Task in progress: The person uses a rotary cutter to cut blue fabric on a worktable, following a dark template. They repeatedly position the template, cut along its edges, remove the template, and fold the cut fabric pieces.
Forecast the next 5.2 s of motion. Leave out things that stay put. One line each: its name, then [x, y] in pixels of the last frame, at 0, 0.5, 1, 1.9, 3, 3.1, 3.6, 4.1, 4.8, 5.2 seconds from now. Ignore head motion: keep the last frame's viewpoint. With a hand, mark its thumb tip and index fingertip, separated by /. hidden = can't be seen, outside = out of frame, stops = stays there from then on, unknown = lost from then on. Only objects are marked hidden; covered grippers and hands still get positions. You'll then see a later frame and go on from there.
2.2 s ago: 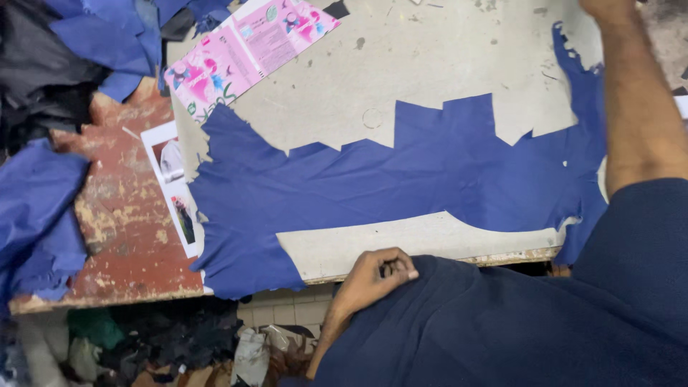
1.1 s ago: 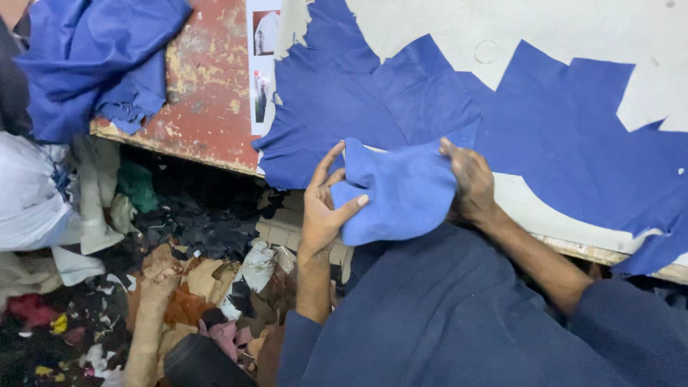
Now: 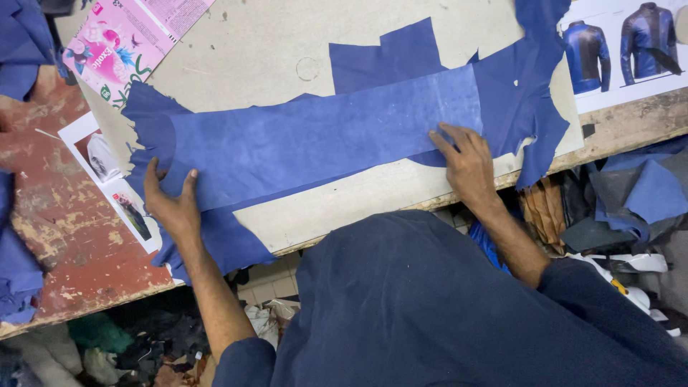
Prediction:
large dark blue leather hide: [387, 70] [387, 70] [387, 70] [387, 70] [387, 70] [387, 70] [387, 70] [365, 67] [371, 62] [370, 60]
left hand: [195, 176]/[158, 162] [183, 183]/[166, 179] [178, 183]/[166, 190] [174, 190]/[162, 196] [176, 187]/[165, 193] [176, 186]/[165, 193] [170, 191]/[157, 200] [157, 226]/[139, 224] [163, 206]/[157, 214] [161, 209]/[156, 217]
right hand: [454, 150]/[435, 134] [459, 120]/[448, 108] [456, 121]/[448, 110] [458, 128]/[448, 112] [471, 127]/[468, 106] [470, 128]/[467, 106] [473, 124]/[470, 104] [470, 110]/[470, 94] [396, 127]/[389, 119] [281, 182]/[255, 166]

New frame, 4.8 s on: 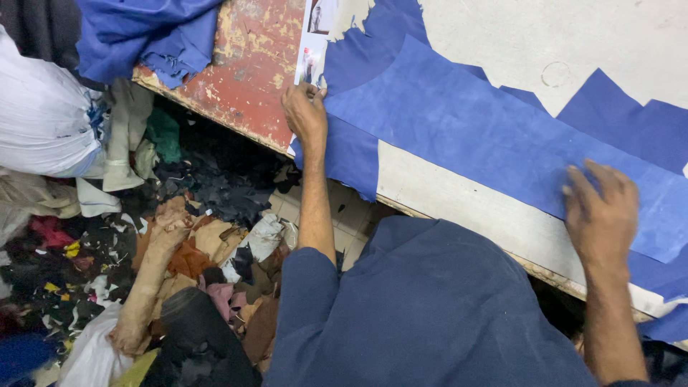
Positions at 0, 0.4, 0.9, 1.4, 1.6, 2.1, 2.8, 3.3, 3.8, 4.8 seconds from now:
left hand: [324, 90]/[315, 92] [321, 92]/[313, 94] [308, 90]/[304, 89] [312, 90]/[306, 85] [311, 93]/[309, 85] [307, 103]/[316, 95] [317, 104]/[318, 93] [327, 100]/[318, 94] [346, 101]/[320, 92] [344, 98]/[318, 90]
right hand: [571, 191]/[574, 180] [435, 151]/[428, 122] [435, 151]/[425, 124] unknown

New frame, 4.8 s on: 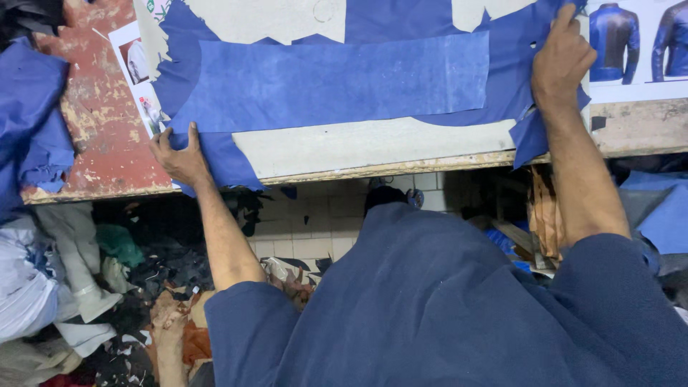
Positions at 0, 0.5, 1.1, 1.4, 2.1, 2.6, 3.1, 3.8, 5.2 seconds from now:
light blue suede template panel: [339, 82] [339, 82] [339, 82] [334, 89] [326, 84] [326, 84] [313, 87] [312, 94] [338, 82]
large dark blue leather hide: [398, 22] [398, 26] [401, 20] [398, 20] [393, 23] [394, 37] [390, 26] [389, 16] [389, 16]
left hand: [193, 119]/[168, 125] [193, 120]/[168, 125] [194, 124]/[169, 128] [198, 129]/[173, 133] [430, 105]/[440, 72] [435, 111]/[448, 76] [433, 105]/[439, 91] [303, 114]/[276, 88] [275, 119]/[236, 96]
right hand: [559, 16]/[573, 1] [570, 23]/[568, 2] [557, 21]/outside [473, 68]/[473, 56] [415, 7]/outside [404, 9]/[418, 0] outside [401, 125]/[415, 92] [429, 113]/[448, 79]

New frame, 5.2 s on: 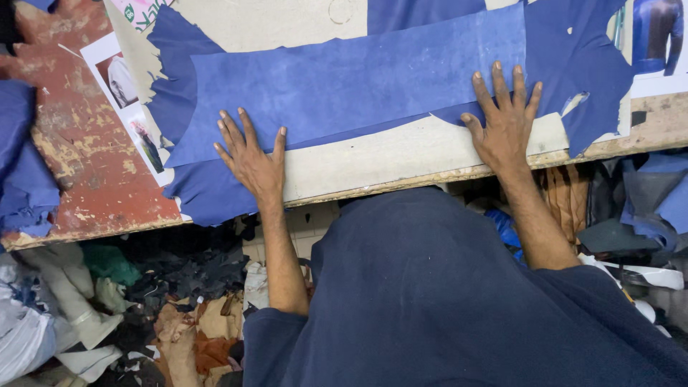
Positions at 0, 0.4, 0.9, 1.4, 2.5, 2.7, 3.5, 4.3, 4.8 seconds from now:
large dark blue leather hide: [419, 15] [419, 15] [419, 15] [419, 15] [419, 15] [419, 15] [419, 15] [419, 15] [395, 9]
left hand: [285, 130]/[239, 109] [286, 131]/[240, 111] [286, 130]/[239, 110] [287, 129]/[240, 109] [287, 127]/[241, 109] [283, 127]/[239, 110] [248, 139]/[214, 136] [217, 148]/[198, 141] [184, 164]/[172, 173]
right hand: [458, 115]/[475, 76] [456, 121]/[474, 81] [457, 122]/[478, 81] [459, 124]/[479, 83] [459, 122]/[481, 81] [462, 119]/[484, 76] [472, 108]/[488, 80] [478, 111]/[496, 80] [481, 108]/[495, 71]

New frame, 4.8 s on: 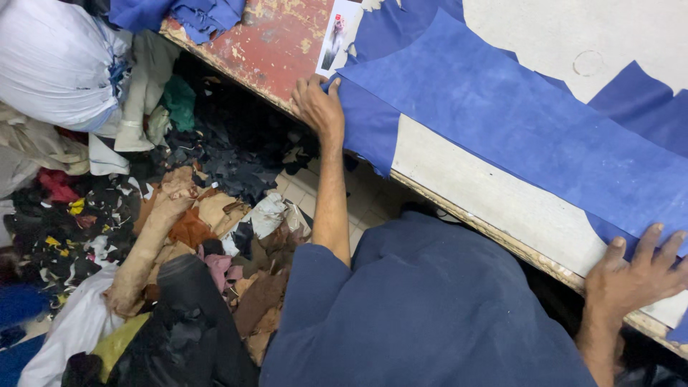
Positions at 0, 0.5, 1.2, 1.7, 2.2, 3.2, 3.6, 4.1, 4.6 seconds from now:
left hand: [338, 82]/[322, 81] [326, 77]/[317, 78] [385, 97]/[382, 79] [381, 94]/[376, 77] [377, 92]/[356, 74] [368, 86]/[349, 73] [578, 242]/[585, 245] outside outside
right hand: [619, 242]/[660, 224] [625, 240]/[657, 224] [618, 242]/[653, 231] [621, 244]/[652, 234] [620, 242]/[655, 226] [610, 253]/[644, 239] [668, 293]/outside outside outside

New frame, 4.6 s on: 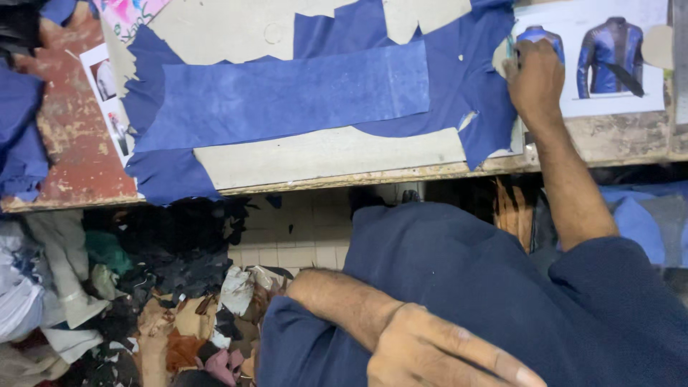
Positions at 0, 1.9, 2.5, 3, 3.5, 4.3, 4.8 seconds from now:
slim teal cutter knife: [513, 54] [190, 123] [156, 142] [166, 141] [287, 135] [374, 9] [403, 85]
small dark blue leather offcut: hidden hidden hidden [182, 172] [182, 172] [347, 60] hidden
left hand: outside [143, 151]/[140, 127] [171, 147]/[163, 131] unknown
right hand: [512, 64]/[521, 50] [204, 124]/[186, 120] [165, 144]/[153, 143] [187, 136]/[171, 137] [301, 136]/[281, 132] [377, 41]/[382, 41] [402, 93]/[397, 77]

